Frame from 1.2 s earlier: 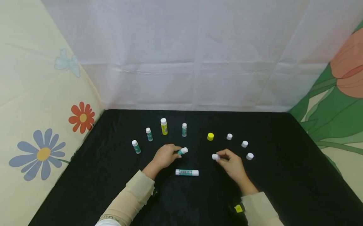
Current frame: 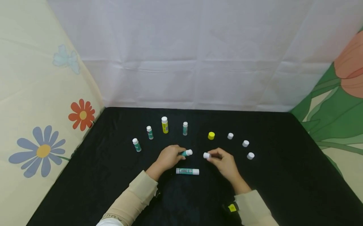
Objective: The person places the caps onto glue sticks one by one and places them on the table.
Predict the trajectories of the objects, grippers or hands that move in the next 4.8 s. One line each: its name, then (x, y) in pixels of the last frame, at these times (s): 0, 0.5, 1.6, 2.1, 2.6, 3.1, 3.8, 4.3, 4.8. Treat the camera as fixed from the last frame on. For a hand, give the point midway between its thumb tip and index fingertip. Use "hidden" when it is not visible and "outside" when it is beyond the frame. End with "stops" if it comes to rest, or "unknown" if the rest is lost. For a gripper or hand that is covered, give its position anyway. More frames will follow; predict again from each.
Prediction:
green glue stick: (186, 153) (187, 154) (189, 156) (190, 157) (192, 158) stops
white glue stick cap: (206, 156) (206, 156) (205, 157) (204, 157) (203, 157) (202, 157) (201, 158) stops
left hand: (194, 156) (195, 157) (197, 159) (198, 159) (200, 160) stops
right hand: (216, 157) (215, 157) (213, 158) (213, 158) (212, 158) (211, 158) (210, 159) stops

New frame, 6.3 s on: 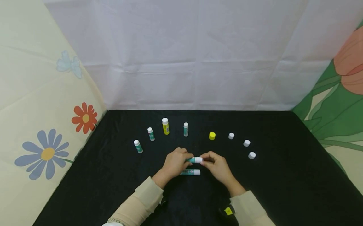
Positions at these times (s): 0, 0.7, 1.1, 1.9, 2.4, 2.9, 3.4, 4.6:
white glue stick cap: (199, 160) (199, 160) (199, 160) (199, 160) (198, 160) (195, 158) (193, 156) (190, 157)
left hand: (200, 161) (201, 161) (201, 161) (199, 161) (198, 160) (196, 160) (193, 159) (191, 160)
right hand: (207, 161) (207, 161) (208, 161) (208, 161) (210, 160) (218, 160) (227, 159) (248, 160)

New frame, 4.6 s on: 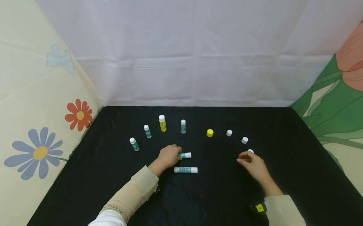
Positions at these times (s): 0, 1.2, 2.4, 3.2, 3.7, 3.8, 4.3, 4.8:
left hand: (188, 158) (178, 155) (152, 155) (140, 150) (140, 146) (140, 146) (142, 146) (144, 145)
right hand: (246, 158) (258, 158) (260, 158) (261, 157) (261, 154) (261, 154) (258, 153) (257, 153)

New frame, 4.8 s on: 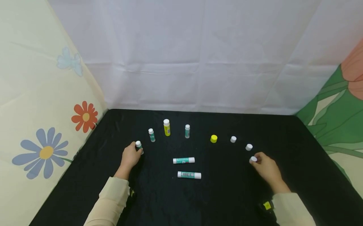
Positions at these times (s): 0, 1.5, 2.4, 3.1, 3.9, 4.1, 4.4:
green glue stick: (140, 148) (151, 147) (159, 150) (161, 153) (164, 153) stops
white glue stick cap: (253, 159) (245, 161) (237, 162) (229, 161) (221, 159) (219, 158) (217, 158)
left hand: (147, 149) (159, 149) (166, 151) (169, 153) (171, 154) stops
right hand: (261, 161) (256, 162) (247, 163) (240, 162) (231, 160) (229, 159) (228, 159)

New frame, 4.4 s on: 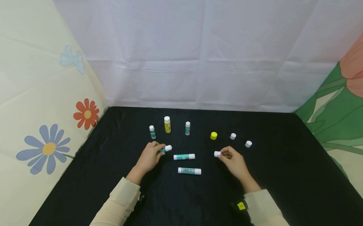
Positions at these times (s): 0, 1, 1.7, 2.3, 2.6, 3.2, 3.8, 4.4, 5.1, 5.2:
green glue stick: (166, 149) (171, 152) (177, 154) (179, 156) (179, 156) (181, 157) (182, 158) (185, 159) stops
white glue stick cap: (217, 154) (214, 158) (211, 157) (210, 156) (208, 156) (206, 156) (204, 158) (203, 159) (200, 161) (200, 161)
left hand: (173, 150) (178, 153) (183, 155) (186, 156) (187, 157) (188, 157) (190, 158) (192, 159) stops
right hand: (227, 155) (224, 159) (219, 157) (218, 157) (216, 157) (214, 158) (212, 159) (211, 160) (208, 162) (207, 163)

